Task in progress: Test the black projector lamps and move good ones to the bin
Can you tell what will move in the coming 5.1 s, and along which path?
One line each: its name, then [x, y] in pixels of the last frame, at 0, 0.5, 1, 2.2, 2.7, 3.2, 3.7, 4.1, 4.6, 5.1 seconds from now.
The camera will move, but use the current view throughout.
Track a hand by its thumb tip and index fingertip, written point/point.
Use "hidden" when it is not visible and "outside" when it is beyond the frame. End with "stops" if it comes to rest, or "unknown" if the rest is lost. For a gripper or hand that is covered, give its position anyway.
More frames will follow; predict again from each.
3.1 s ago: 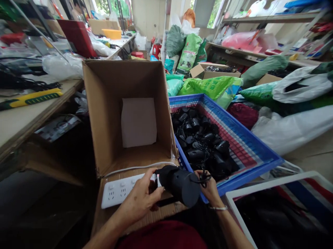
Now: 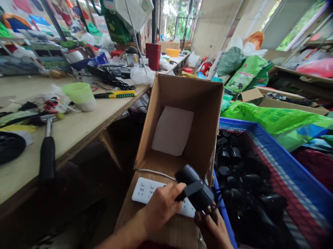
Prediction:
black projector lamp: [196, 189] [205, 206] [202, 209] hidden hidden hidden hidden hidden hidden hidden
black projector lamp: hidden hidden hidden hidden hidden [291, 228] [280, 212] [250, 220] [238, 209] [230, 213]
left hand: [181, 201]/[188, 189] [193, 232]/[202, 197] [188, 220]/[194, 194] [193, 204]/[192, 190] unknown
right hand: [205, 212]/[202, 197] [202, 225]/[198, 210] [205, 235]/[200, 212] outside [251, 197]/[251, 198] outside unknown

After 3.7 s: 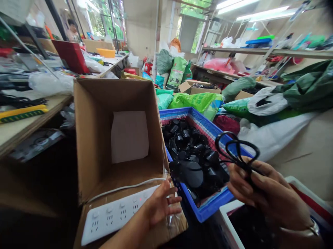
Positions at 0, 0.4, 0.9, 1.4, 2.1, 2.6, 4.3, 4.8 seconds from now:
black projector lamp: [188, 174] [187, 186] [175, 185] [175, 190] [144, 172] [138, 174] [137, 182] [142, 178]
left hand: [169, 182]/[176, 181] [168, 182]/[170, 177] [168, 202]/[176, 184] [161, 197]/[159, 194] [125, 192]/[124, 187] [122, 191]/[120, 184] [122, 188]/[124, 187] [124, 201]/[134, 191]

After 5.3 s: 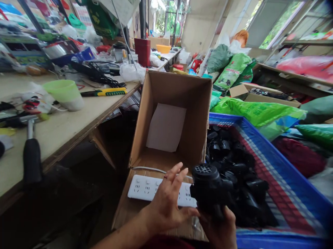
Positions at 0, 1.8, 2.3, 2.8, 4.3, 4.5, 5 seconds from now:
black projector lamp: hidden hidden hidden hidden [215, 210] [206, 207] [209, 219]
left hand: [199, 215]/[188, 171] [203, 216]/[200, 185] [195, 195]/[190, 180] [188, 186]/[183, 176] [199, 203]/[203, 197] [190, 203]/[194, 197] [191, 210]/[197, 201]

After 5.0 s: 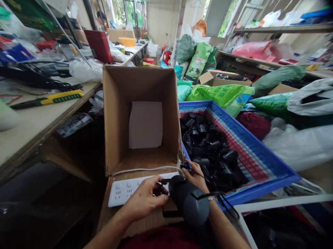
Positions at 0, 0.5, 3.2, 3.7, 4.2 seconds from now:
black projector lamp: [188, 200] [155, 163] [157, 161] [171, 173] [177, 179]
left hand: [167, 199]/[172, 188] [140, 172]/[135, 161] [148, 175]/[147, 167] [156, 194]/[159, 180] [171, 203]/[153, 159]
right hand: [183, 168]/[184, 163] [176, 177]/[175, 179] [174, 184]/[177, 165] [174, 188]/[184, 166] [188, 187]/[175, 189]

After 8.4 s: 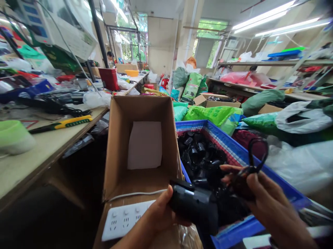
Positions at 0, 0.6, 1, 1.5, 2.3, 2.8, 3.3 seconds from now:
black projector lamp: [194, 206] [184, 199] [174, 186] [159, 171] [154, 179] [157, 180] [162, 188]
left hand: [171, 184]/[190, 195] [172, 204]/[170, 195] [164, 194]/[160, 189] [142, 186]/[139, 179] [138, 189]/[135, 181] [141, 189]/[138, 181] [146, 186]/[145, 179]
right hand: [249, 178]/[234, 174] [188, 202]/[203, 190] [191, 201]/[195, 187] [179, 203]/[181, 207] [173, 205]/[168, 208] [176, 211]/[170, 215] [170, 214]/[169, 207]

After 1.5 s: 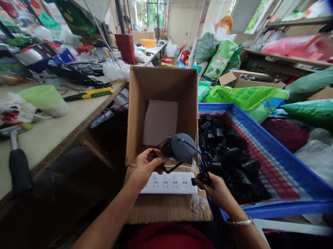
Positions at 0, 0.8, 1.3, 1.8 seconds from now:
black projector lamp: [179, 148] [172, 154] [175, 156] [181, 164]
right hand: [195, 179]/[197, 183] [189, 180]/[184, 181] [191, 185]/[185, 186] [186, 186]/[184, 180]

